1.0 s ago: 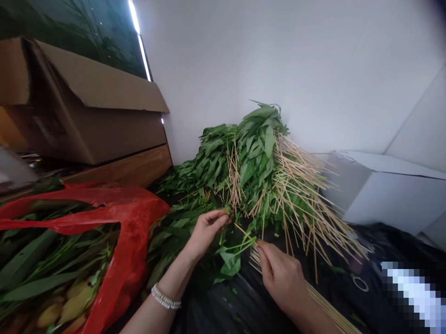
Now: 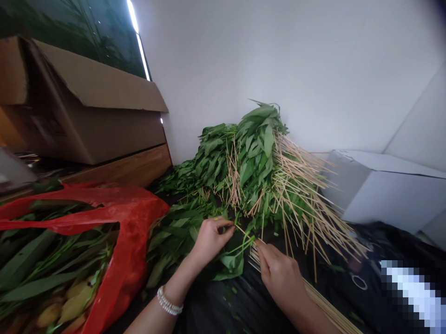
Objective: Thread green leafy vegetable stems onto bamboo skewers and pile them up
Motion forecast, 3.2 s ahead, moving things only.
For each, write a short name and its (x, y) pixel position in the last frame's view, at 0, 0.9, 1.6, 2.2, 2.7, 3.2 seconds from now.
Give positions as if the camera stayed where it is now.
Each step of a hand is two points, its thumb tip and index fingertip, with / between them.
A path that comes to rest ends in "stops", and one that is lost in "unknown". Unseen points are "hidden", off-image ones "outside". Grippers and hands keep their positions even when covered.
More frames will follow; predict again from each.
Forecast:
green leafy stem: (222, 235) (220, 242) (221, 248) (227, 245) (228, 239) (228, 239)
left hand: (235, 226)/(237, 227) (237, 228)/(235, 230) (232, 228)/(233, 233) (227, 246)/(231, 241) (203, 201)/(203, 195) (197, 199)/(194, 194)

